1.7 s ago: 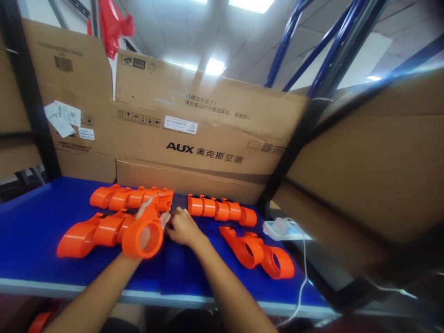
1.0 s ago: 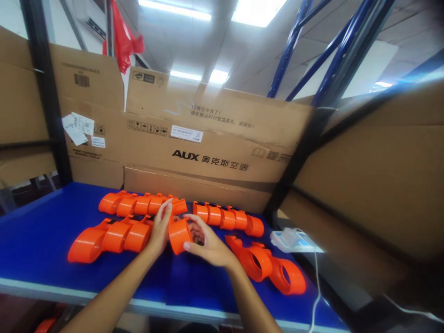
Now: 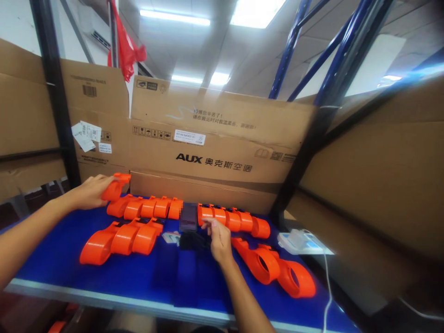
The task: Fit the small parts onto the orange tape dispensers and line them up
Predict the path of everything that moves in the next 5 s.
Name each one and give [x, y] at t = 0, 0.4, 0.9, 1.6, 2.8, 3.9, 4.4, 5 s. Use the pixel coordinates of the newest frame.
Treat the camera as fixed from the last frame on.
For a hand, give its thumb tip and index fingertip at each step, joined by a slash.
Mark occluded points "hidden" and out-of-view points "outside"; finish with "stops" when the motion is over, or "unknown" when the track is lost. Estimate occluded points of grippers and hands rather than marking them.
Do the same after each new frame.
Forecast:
orange tape dispenser: [115, 188] [105, 206] [102, 208] stops
orange tape dispenser: [146, 238] [146, 238] [150, 242] [193, 243] [194, 250] hidden [176, 237] [194, 257]
left hand: [110, 194]/[120, 179] [102, 209]/[115, 190] [144, 253]/[166, 222] [178, 251]/[203, 239] [194, 217]/[194, 207] unknown
right hand: [214, 220]/[202, 220] [214, 222]/[203, 224] [216, 223]/[204, 224] [204, 221]/[203, 210] [202, 229]/[197, 227] [200, 230]/[199, 228] [192, 242]/[193, 247] [202, 229]/[204, 215]

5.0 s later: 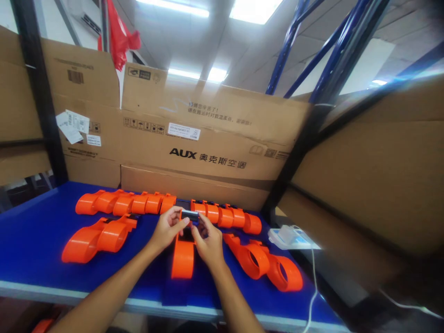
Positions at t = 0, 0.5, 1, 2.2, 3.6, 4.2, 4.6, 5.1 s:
orange tape dispenser: [183, 254] [182, 256] [180, 252] [180, 256] [172, 247] [175, 257] [160, 242] [162, 242]
left hand: [189, 218]/[187, 212] [190, 217]/[190, 216] [187, 213]/[187, 214] [188, 216]/[188, 217] [177, 206]/[177, 210] [187, 215]/[189, 218] [167, 198]/[175, 209] [166, 198]/[174, 206]
right hand: [193, 226]/[196, 211] [195, 226]/[193, 212] [192, 226]/[193, 210] [192, 229]/[191, 214] [207, 225]/[204, 225] [193, 224]/[191, 212] [201, 220]/[202, 215] [187, 238]/[190, 235]

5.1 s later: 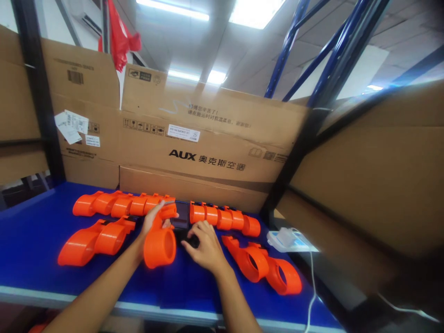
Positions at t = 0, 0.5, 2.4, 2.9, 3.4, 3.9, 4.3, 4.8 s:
orange tape dispenser: [160, 244] [171, 260] [143, 230] [153, 228] [163, 227] [173, 231] [138, 239] [137, 237]
left hand: [165, 200]/[173, 208] [184, 215]/[184, 214] [151, 198]/[155, 209] unknown
right hand: [186, 241]/[189, 237] [193, 226]/[191, 216] [209, 219]/[207, 222] [170, 229]/[170, 230] [177, 226]/[174, 208] [176, 238]/[176, 215] [186, 221]/[182, 211] [188, 219]/[185, 213]

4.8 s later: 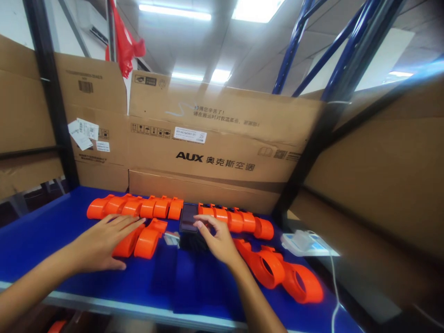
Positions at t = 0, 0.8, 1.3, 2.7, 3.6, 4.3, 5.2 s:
orange tape dispenser: [127, 243] [164, 232] [201, 240] [196, 249] hidden [190, 250] [191, 256]
left hand: [127, 258]/[145, 223] [162, 241]/[177, 215] [195, 212]/[197, 200] [195, 213]/[196, 211] unknown
right hand: [198, 223]/[194, 217] [200, 216]/[198, 204] [209, 217]/[212, 201] [204, 225]/[204, 229] [211, 235]/[207, 236] [204, 226]/[204, 212] [202, 226]/[199, 212]

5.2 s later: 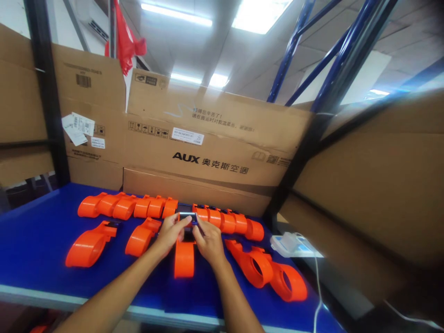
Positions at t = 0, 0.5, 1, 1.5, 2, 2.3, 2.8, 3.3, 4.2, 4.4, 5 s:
orange tape dispenser: [185, 255] [183, 251] [185, 253] [185, 257] [179, 256] [180, 255] [181, 255] [181, 259] [169, 243] [170, 245] [181, 262]
left hand: [191, 217]/[189, 221] [189, 214]/[187, 218] [191, 217]/[189, 220] [190, 215]/[190, 220] [187, 212]/[188, 217] [185, 212]/[186, 214] [187, 213]/[188, 214] [191, 217]/[191, 217] [167, 201]/[177, 211] [168, 201]/[178, 213] [193, 219]/[191, 219]
right hand: [196, 225]/[193, 212] [195, 229]/[195, 209] [196, 232]/[192, 213] [196, 228]/[195, 215] [217, 219]/[211, 216] [216, 225]/[213, 225] [217, 227]/[212, 226] [198, 226]/[196, 214] [197, 243]/[197, 239] [195, 243]/[196, 238] [199, 221]/[196, 219]

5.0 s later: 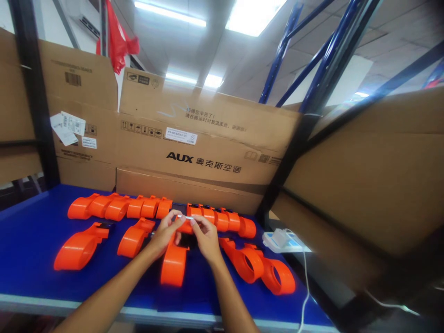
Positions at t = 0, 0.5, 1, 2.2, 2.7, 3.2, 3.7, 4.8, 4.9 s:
orange tape dispenser: [174, 261] [182, 257] [182, 256] [144, 227] [151, 232] [177, 225] [189, 228] [99, 252] [98, 252]
left hand: [185, 217]/[185, 218] [189, 224]/[186, 216] [189, 223]/[185, 213] [144, 196]/[153, 199] [151, 196]/[155, 208] [167, 202]/[162, 196] [193, 248]/[192, 211] [87, 262]/[116, 230] [84, 262]/[116, 229]
right hand: [192, 220]/[189, 218] [196, 218]/[194, 216] [196, 217]/[194, 215] [184, 226]/[183, 226] [169, 232]/[168, 231] [175, 236]/[177, 212] [204, 223]/[192, 215] [211, 220]/[194, 222] [211, 220]/[194, 222]

